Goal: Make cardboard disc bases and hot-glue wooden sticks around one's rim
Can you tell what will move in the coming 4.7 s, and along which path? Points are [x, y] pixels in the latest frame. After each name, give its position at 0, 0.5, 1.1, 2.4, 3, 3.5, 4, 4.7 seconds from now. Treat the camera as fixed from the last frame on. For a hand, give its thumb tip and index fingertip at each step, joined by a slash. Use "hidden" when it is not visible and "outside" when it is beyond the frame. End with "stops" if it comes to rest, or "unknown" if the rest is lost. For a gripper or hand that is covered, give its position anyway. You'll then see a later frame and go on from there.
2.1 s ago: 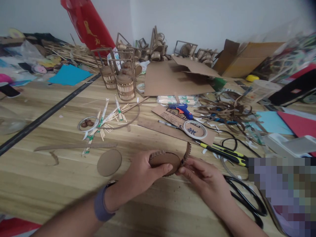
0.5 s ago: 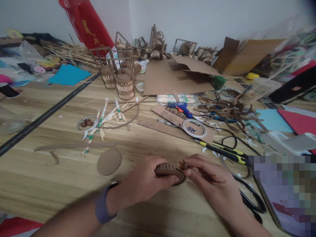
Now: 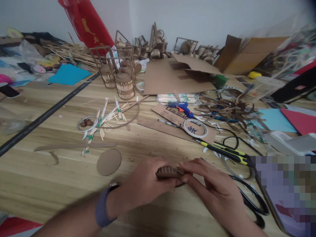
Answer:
round cardboard disc: [169, 176] [169, 177] [170, 177] [170, 172] [171, 162] [172, 167] [170, 171] [170, 172]
corrugated cardboard strip: [171, 172] [168, 172] [171, 172] [183, 174] [186, 174] [189, 179] [188, 183] [186, 184]
left hand: [185, 181]/[177, 184] [184, 180]/[169, 187] [187, 187]/[174, 181] [176, 185]/[173, 153] [185, 202]/[164, 135] [184, 200]/[166, 137] [182, 205]/[168, 141] [179, 200]/[169, 142]
right hand: [183, 174]/[176, 166] [185, 176]/[172, 174] [185, 177]/[179, 174] [182, 174]/[179, 162] [188, 161]/[179, 146] [188, 164]/[181, 154] [188, 167]/[181, 163] [186, 167]/[178, 164]

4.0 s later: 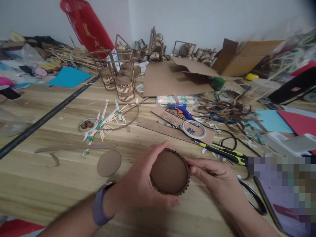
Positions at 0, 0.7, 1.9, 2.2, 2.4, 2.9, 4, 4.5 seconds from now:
round cardboard disc: [169, 171] [169, 172] [180, 179] [177, 181] [176, 182] [171, 169] [179, 182] [177, 181]
corrugated cardboard strip: [186, 183] [184, 184] [194, 201] [191, 204] [190, 205] [182, 187] [180, 184] [179, 196]
left hand: [180, 205]/[167, 142] [178, 200]/[168, 143] [193, 236]/[167, 138] [194, 233]/[173, 143] [192, 226]/[174, 145] [187, 205]/[163, 140] [175, 187]/[188, 180] [178, 196]/[185, 163]
right hand: [186, 168]/[179, 163] [184, 167]/[176, 165] [201, 213]/[191, 146] [192, 231]/[185, 147] [194, 226]/[184, 149] [180, 186]/[187, 145] [187, 180]/[180, 176] [194, 185]/[187, 187]

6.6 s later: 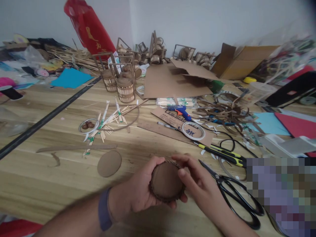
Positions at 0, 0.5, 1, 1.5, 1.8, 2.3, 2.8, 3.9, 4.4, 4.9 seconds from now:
round cardboard disc: [167, 180] [162, 171] [161, 164] [159, 166] [164, 150] [145, 132] stops
corrugated cardboard strip: [169, 199] [164, 188] [163, 183] [161, 184] [166, 163] [145, 141] stops
round cardboard disc: [109, 163] [109, 163] [109, 163] [109, 163] [109, 163] [114, 161] [153, 175] [162, 159] [163, 153] [163, 153]
corrugated cardboard strip: [80, 147] [80, 147] [80, 147] [80, 147] [80, 147] [80, 147] [80, 147] [158, 122] [190, 168] [177, 177]
left hand: [167, 159]/[185, 175] [154, 145]/[178, 167] [153, 144]/[166, 144] [156, 148]/[165, 147] [141, 147]/[155, 147] [116, 168]/[114, 160] [155, 190]/[153, 176] [136, 135]/[136, 140] [154, 168]/[158, 175] [140, 171]/[140, 179]

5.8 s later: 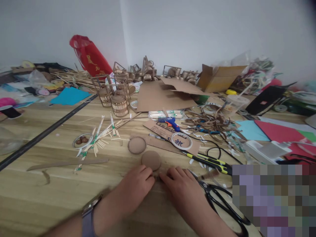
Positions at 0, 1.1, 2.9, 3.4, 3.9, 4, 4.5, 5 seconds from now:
corrugated cardboard strip: [165, 178] [162, 179] [172, 178] [172, 171] [162, 181] [160, 184] [161, 181] [163, 179]
roll of white double-sided tape: [182, 141] [182, 141] [213, 152] [193, 178] [173, 202] [173, 205] [171, 205] [170, 206]
right hand: [167, 180]/[163, 181] [168, 172]/[168, 177] [196, 148]/[193, 147] unknown

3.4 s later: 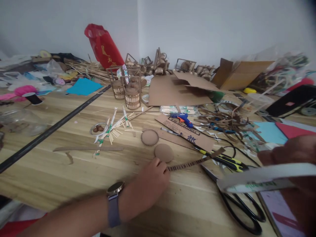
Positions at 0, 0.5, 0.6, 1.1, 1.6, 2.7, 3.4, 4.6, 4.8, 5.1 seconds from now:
corrugated cardboard strip: [188, 165] [177, 173] [174, 175] [177, 173] [178, 171] [200, 165] [201, 179] stops
roll of white double-sided tape: [212, 172] [189, 192] [189, 194] [186, 194] [186, 194] outside [191, 209] [185, 204] stops

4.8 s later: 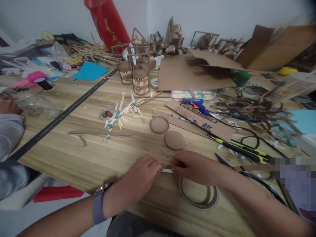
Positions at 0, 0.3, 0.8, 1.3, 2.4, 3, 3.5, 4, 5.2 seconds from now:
roll of white double-sided tape: [198, 192] [199, 191] [199, 190] [199, 190] [199, 187] stops
left hand: [157, 169]/[160, 175] [159, 169]/[160, 177] [159, 169]/[160, 176] [159, 170]/[161, 176] [158, 170]/[161, 174] [158, 169]/[161, 174] [160, 170]/[164, 175] [160, 169]/[165, 175] [165, 171]/[165, 175]

